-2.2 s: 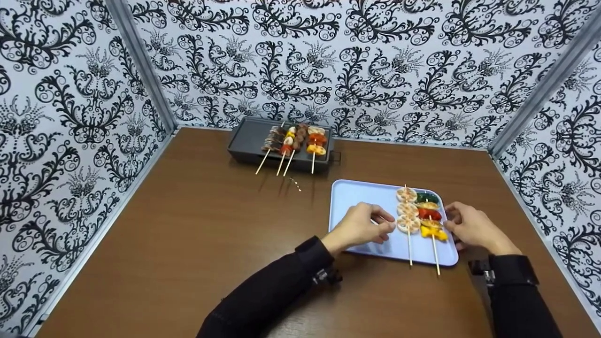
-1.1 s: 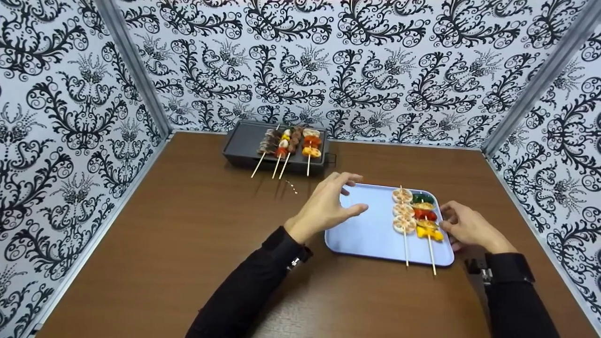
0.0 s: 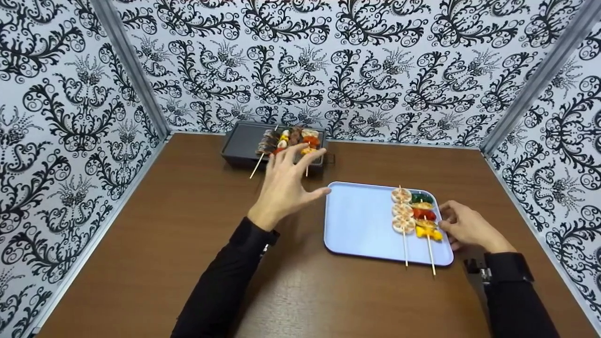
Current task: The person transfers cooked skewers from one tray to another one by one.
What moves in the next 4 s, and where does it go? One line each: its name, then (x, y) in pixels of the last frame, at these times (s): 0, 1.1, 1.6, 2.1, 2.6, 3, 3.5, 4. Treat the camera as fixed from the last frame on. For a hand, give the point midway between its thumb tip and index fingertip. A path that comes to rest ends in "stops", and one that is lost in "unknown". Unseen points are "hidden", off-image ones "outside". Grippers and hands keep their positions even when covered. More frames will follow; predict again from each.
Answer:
left hand: (328, 173) (274, 157) (267, 160) (265, 164) (264, 167) (262, 166) (262, 169) (263, 173)

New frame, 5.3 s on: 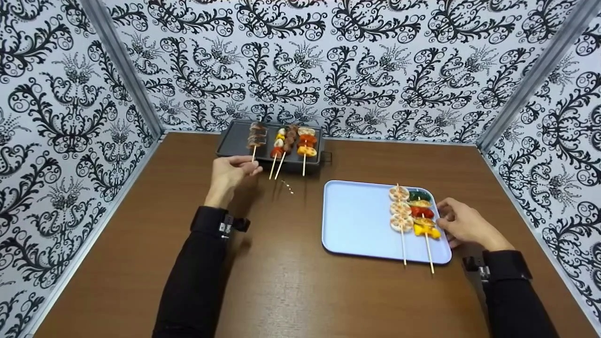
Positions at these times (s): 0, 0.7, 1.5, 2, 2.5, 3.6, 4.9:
grey fish skewer: (257, 136) (265, 130) (288, 127) (307, 132) (323, 143) (349, 174) (373, 201)
left hand: (257, 164) (264, 161) (283, 163) (298, 171) (315, 183) (340, 212) (374, 238)

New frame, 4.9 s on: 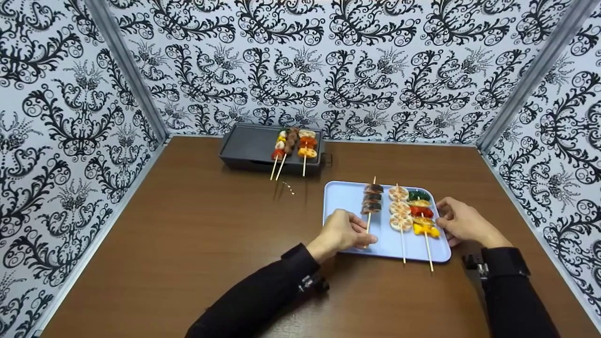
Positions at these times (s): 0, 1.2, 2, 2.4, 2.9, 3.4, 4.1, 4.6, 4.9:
left hand: (373, 237) (388, 248) (385, 243) (372, 219) (338, 188) (307, 168) (278, 156) (271, 157) (274, 160)

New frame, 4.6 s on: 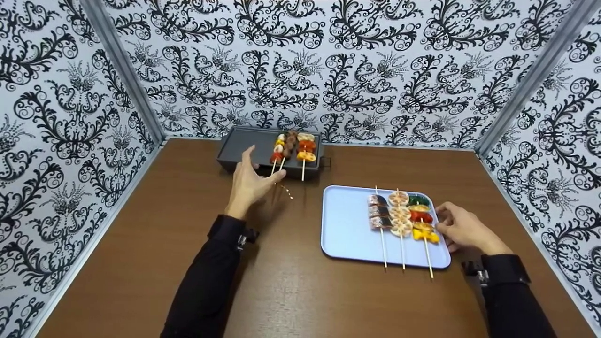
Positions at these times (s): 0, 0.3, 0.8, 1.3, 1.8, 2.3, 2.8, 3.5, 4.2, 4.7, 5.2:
mushroom and pepper skewer: (278, 149) (278, 149) (278, 149) (278, 149) (277, 149) (278, 149) (277, 148) (275, 142) (281, 136) (289, 135) (297, 136)
left hand: (270, 161) (272, 164) (274, 168) (276, 174) (275, 175) (275, 175) (274, 173) (273, 169) (279, 167) (285, 167) (292, 169)

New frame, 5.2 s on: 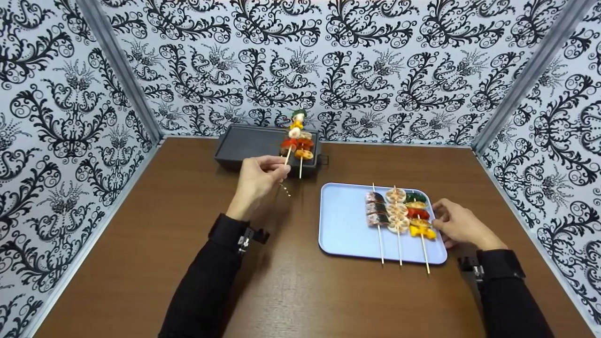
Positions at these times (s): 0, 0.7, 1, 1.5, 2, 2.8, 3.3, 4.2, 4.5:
mushroom and pepper skewer: (294, 133) (309, 140) (315, 143) (323, 151) (331, 163) (345, 190) (346, 199) (359, 206) (360, 210)
left hand: (290, 167) (302, 175) (308, 178) (318, 186) (326, 200) (341, 226) (345, 234) (360, 243) (365, 248)

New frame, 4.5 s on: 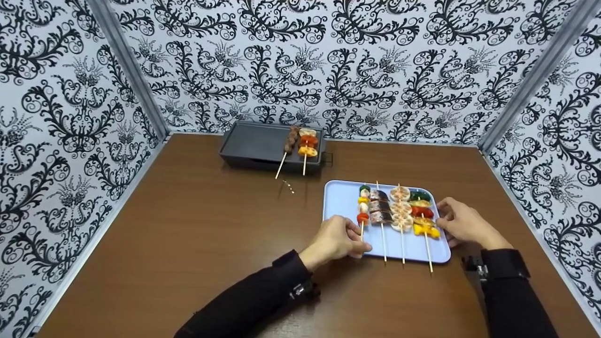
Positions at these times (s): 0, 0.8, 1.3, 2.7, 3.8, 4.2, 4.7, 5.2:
left hand: (367, 245) (370, 248) (364, 235) (323, 173) (287, 163) (287, 163) (283, 162) (283, 166)

